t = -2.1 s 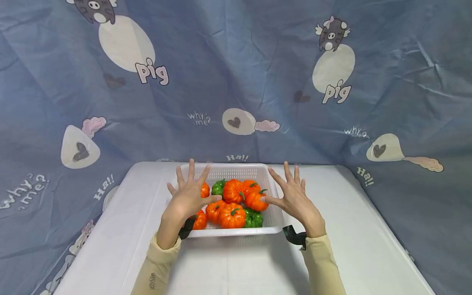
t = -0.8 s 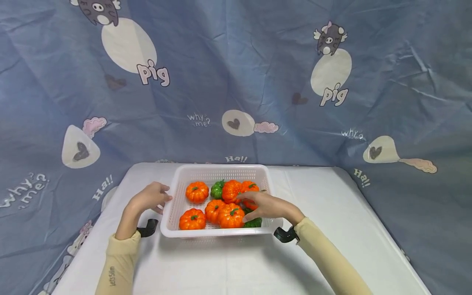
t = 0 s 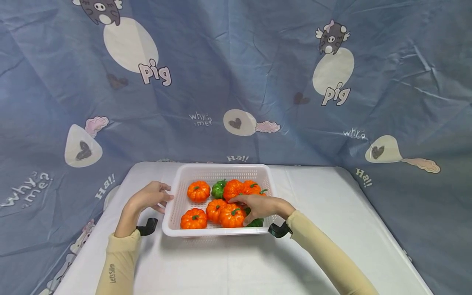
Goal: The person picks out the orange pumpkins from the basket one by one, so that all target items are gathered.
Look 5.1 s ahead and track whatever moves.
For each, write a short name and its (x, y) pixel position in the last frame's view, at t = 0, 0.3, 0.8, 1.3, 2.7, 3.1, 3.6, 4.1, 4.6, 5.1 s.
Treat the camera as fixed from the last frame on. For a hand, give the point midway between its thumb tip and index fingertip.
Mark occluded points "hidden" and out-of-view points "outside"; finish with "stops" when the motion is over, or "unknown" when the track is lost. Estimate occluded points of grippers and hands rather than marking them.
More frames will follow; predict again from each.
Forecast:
orange toy pumpkin: (233, 216) (233, 216) (236, 216) (243, 210) (299, 179) (301, 180) (298, 188) stops
right hand: (231, 214) (231, 214) (232, 214) (239, 208) (296, 179) (300, 181) (297, 187) (297, 187) (299, 184) (296, 177)

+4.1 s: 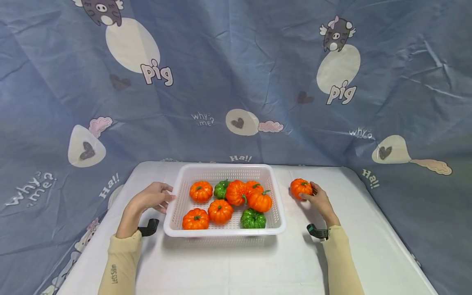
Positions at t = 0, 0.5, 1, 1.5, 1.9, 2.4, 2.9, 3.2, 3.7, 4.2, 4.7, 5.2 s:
right hand: (301, 187) (303, 185) (299, 178) (284, 180) (269, 187) (258, 191) (254, 197) (254, 201) stops

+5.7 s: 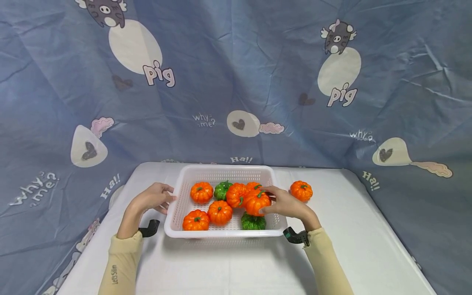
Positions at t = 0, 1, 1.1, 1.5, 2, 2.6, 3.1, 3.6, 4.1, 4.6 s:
orange toy pumpkin: (257, 202) (298, 182) (302, 182) (320, 180) (327, 187) (323, 195) stops
right hand: (254, 200) (296, 182) (300, 180) (318, 178) (325, 186) (323, 194) (323, 194) (323, 190) (320, 181) (305, 177)

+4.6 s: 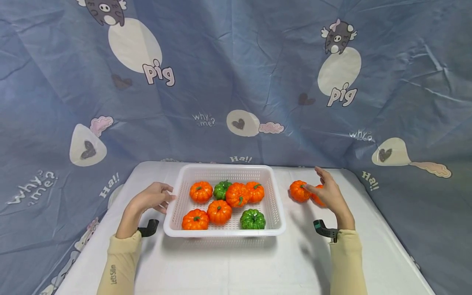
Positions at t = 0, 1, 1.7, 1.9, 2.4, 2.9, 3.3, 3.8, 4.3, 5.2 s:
orange toy pumpkin: (237, 195) (237, 195) (237, 195) (237, 195) (237, 195) (237, 195) (236, 195) (235, 193) (240, 191) (262, 193)
right hand: (305, 177) (265, 185) (248, 193) (244, 193) (239, 193) (235, 195) (235, 196) (235, 191) (239, 190) (261, 192)

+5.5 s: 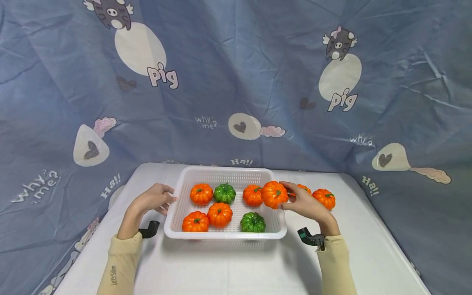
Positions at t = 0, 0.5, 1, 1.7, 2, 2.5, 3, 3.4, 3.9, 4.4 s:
orange toy pumpkin: (274, 194) (306, 188) (337, 188) (353, 201) (350, 204) (345, 207) stops
right hand: (273, 194) (306, 188) (337, 189) (352, 203) (349, 206) (347, 208) (346, 201) (330, 189) (306, 183) (284, 186)

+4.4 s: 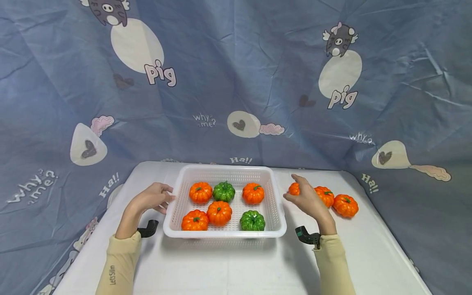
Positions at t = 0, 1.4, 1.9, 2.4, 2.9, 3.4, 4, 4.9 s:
orange toy pumpkin: (254, 193) (254, 193) (252, 194) (250, 197) (248, 198) (249, 194) (266, 195) (303, 202)
right hand: (284, 184) (250, 187) (248, 193) (246, 197) (244, 197) (245, 191) (263, 192) (301, 200)

